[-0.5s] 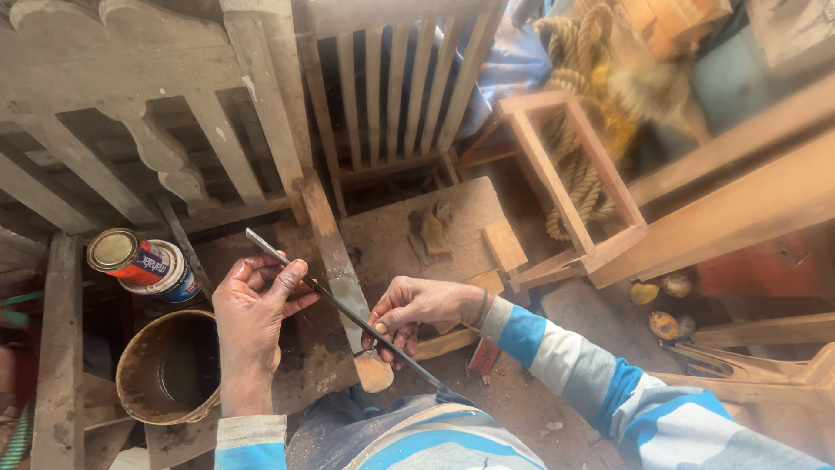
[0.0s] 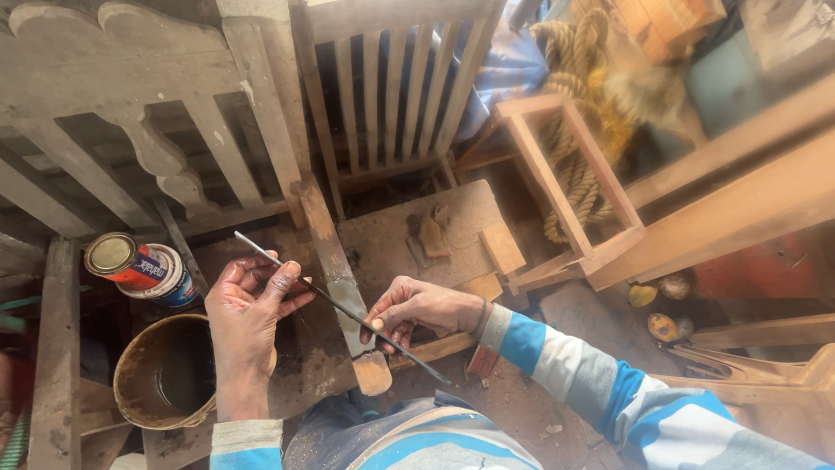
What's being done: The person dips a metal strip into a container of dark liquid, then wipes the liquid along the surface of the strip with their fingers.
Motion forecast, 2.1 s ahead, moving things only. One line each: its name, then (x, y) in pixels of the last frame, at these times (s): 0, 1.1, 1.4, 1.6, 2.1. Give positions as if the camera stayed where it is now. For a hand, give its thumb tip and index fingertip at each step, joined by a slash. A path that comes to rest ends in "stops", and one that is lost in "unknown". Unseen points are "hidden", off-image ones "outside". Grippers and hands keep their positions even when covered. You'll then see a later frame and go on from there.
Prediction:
long flat metal strip: (343, 308) (342, 305) (357, 303) (362, 299) (376, 307)
left hand: (292, 266)/(279, 257) (288, 265)/(278, 256) (307, 260)/(297, 255) (312, 261)/(306, 252) (337, 285)/(334, 285)
right hand: (376, 323)/(366, 338) (378, 318)/(363, 337) (385, 315)/(370, 332) (394, 309)/(377, 321) (401, 330)/(387, 300)

